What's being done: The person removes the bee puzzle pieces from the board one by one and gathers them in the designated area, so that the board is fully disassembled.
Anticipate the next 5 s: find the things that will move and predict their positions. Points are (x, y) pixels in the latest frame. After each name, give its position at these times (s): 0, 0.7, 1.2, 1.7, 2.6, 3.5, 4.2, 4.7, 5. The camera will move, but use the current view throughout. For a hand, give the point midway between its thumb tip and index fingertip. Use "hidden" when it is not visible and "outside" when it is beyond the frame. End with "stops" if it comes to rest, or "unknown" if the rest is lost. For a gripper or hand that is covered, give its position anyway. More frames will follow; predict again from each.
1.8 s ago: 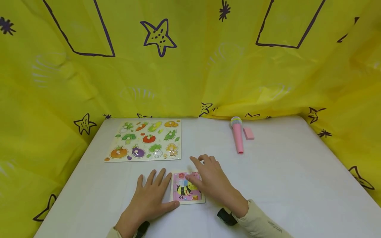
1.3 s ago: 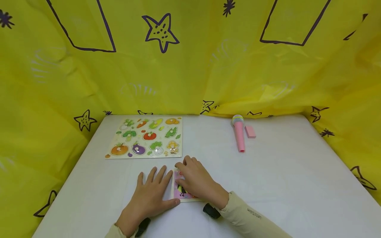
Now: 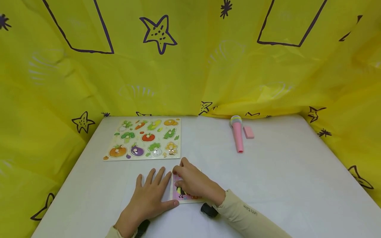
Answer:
pink corner puzzle piece with red logo: (177, 177) (176, 176) (176, 176) (174, 177) (198, 169) (229, 161) (237, 160) stops
right hand: (176, 181) (176, 179) (176, 179) (175, 176) (200, 166) (233, 158) (241, 156) stops

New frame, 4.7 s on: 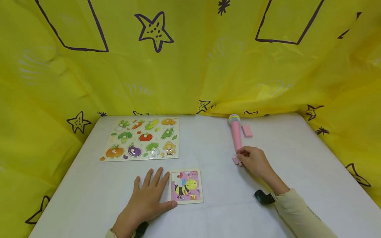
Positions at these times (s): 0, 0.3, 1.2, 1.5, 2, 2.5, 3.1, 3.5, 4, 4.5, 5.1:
pink corner puzzle piece with red logo: (237, 161) (237, 160) (246, 158) (250, 157) stops
right hand: (240, 156) (241, 157) (250, 154) (254, 153) (256, 154) (256, 154) (252, 150) (233, 153) (207, 161) (187, 174) (183, 179)

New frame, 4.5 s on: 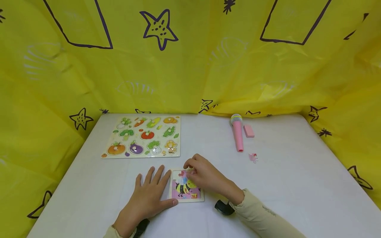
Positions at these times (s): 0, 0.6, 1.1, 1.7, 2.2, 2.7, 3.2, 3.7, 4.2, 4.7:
pink edge puzzle piece with red heart: (185, 174) (185, 175) (185, 176) (185, 177) (182, 176) (186, 172) (204, 165) (230, 155) (244, 149) (255, 147)
right hand: (189, 173) (184, 177) (184, 179) (185, 179) (182, 178) (185, 171) (206, 166) (234, 155) (249, 147) (259, 146)

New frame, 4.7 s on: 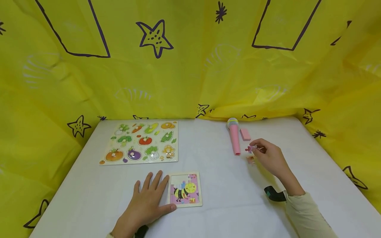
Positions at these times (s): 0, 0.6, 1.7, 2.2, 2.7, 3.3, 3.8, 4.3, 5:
pink edge puzzle piece with red heart: (251, 149) (260, 154) (261, 160) (261, 160) stops
right hand: (255, 148) (264, 151) (266, 160) (266, 160) (266, 160) (253, 152) (225, 158) (201, 172) (192, 184)

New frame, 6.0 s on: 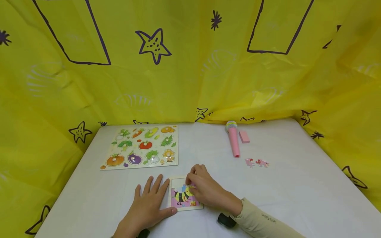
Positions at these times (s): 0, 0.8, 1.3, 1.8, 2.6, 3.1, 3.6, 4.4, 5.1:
pink corner puzzle piece with yellow tab: (192, 184) (190, 184) (196, 175) (217, 170) (241, 165) (255, 162) (269, 161) (274, 162) (273, 163)
right hand: (192, 189) (189, 184) (198, 173) (220, 168) (245, 162) (259, 160) (273, 157) (277, 158) (279, 161)

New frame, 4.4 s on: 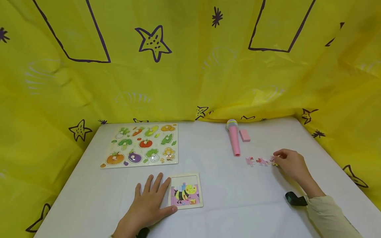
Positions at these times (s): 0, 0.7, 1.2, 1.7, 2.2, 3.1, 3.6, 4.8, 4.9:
right hand: (278, 157) (279, 161) (271, 155) (242, 157) (215, 168) (181, 191) (176, 195) stops

